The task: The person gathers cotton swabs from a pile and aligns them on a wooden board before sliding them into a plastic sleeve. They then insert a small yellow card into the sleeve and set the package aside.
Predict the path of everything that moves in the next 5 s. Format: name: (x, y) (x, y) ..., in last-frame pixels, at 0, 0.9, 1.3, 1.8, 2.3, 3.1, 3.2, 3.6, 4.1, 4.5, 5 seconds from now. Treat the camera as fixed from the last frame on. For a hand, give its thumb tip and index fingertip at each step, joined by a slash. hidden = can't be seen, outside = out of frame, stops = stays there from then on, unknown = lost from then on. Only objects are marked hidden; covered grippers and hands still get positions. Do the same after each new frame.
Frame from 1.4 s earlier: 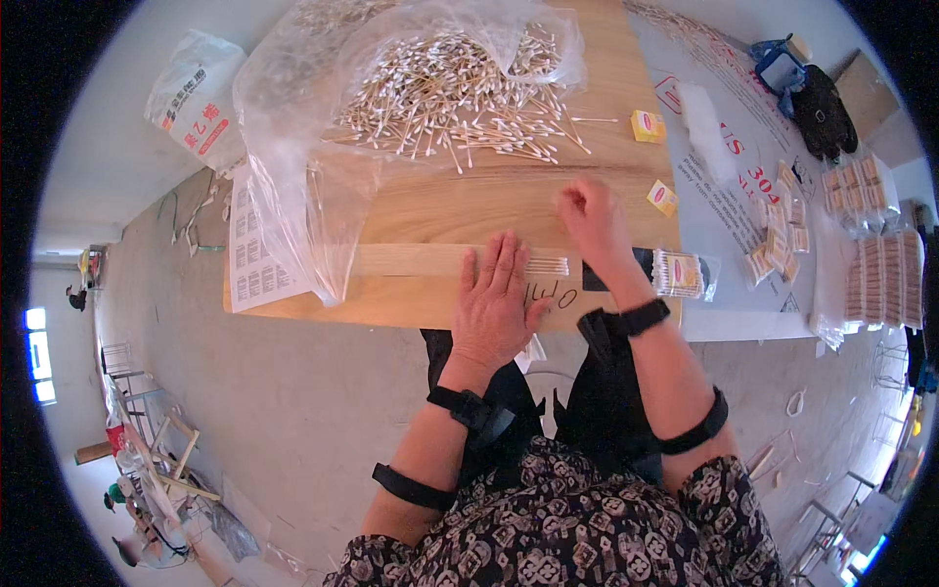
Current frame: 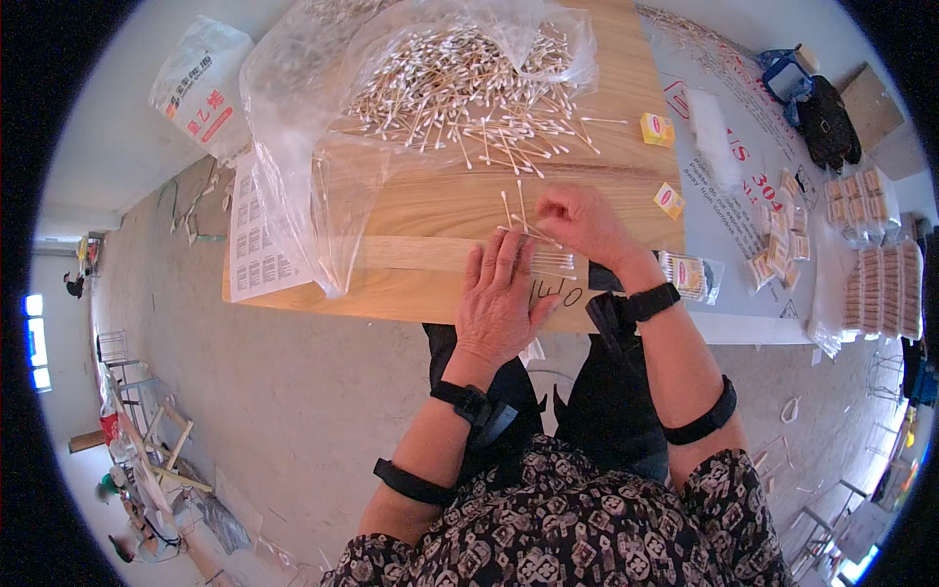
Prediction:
wooden cotton swab: hidden hidden hidden hidden hidden (556, 209) (545, 224) (540, 233) (547, 237) (546, 235) hidden
right hand: (545, 226)/(543, 217) (547, 232)/(557, 227) (555, 231)/(556, 231) (557, 234)/(554, 229) (552, 230)/(555, 228) (570, 220)/(577, 218) (568, 223)/(574, 222) (558, 237)/(560, 235) (563, 238)/(562, 235) (566, 249)/(565, 244) (573, 248)/(574, 241)

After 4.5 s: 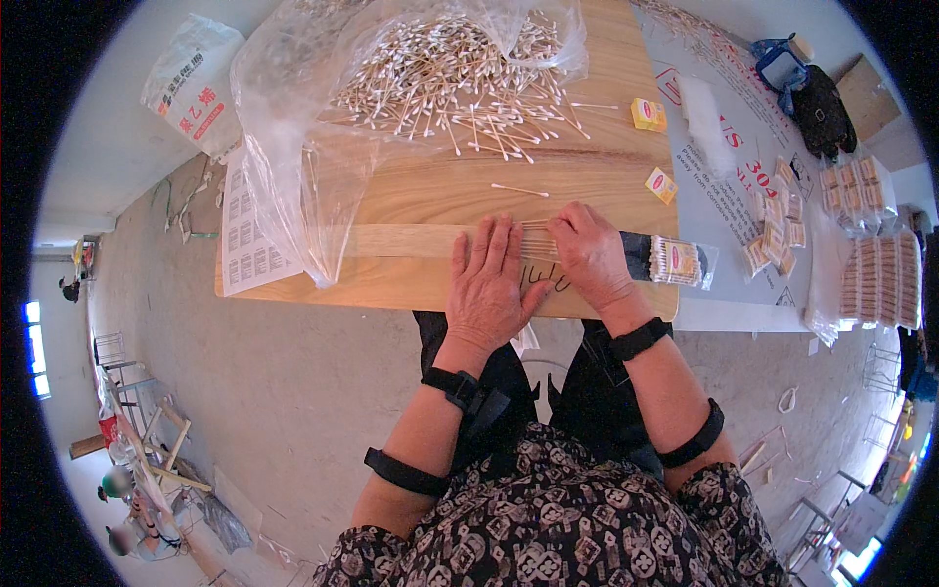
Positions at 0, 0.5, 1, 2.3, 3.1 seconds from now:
right hand: (556, 235)/(555, 230) (564, 234)/(564, 227) (562, 262)/(563, 253) (561, 254)/(561, 240) (557, 224)/(561, 220)

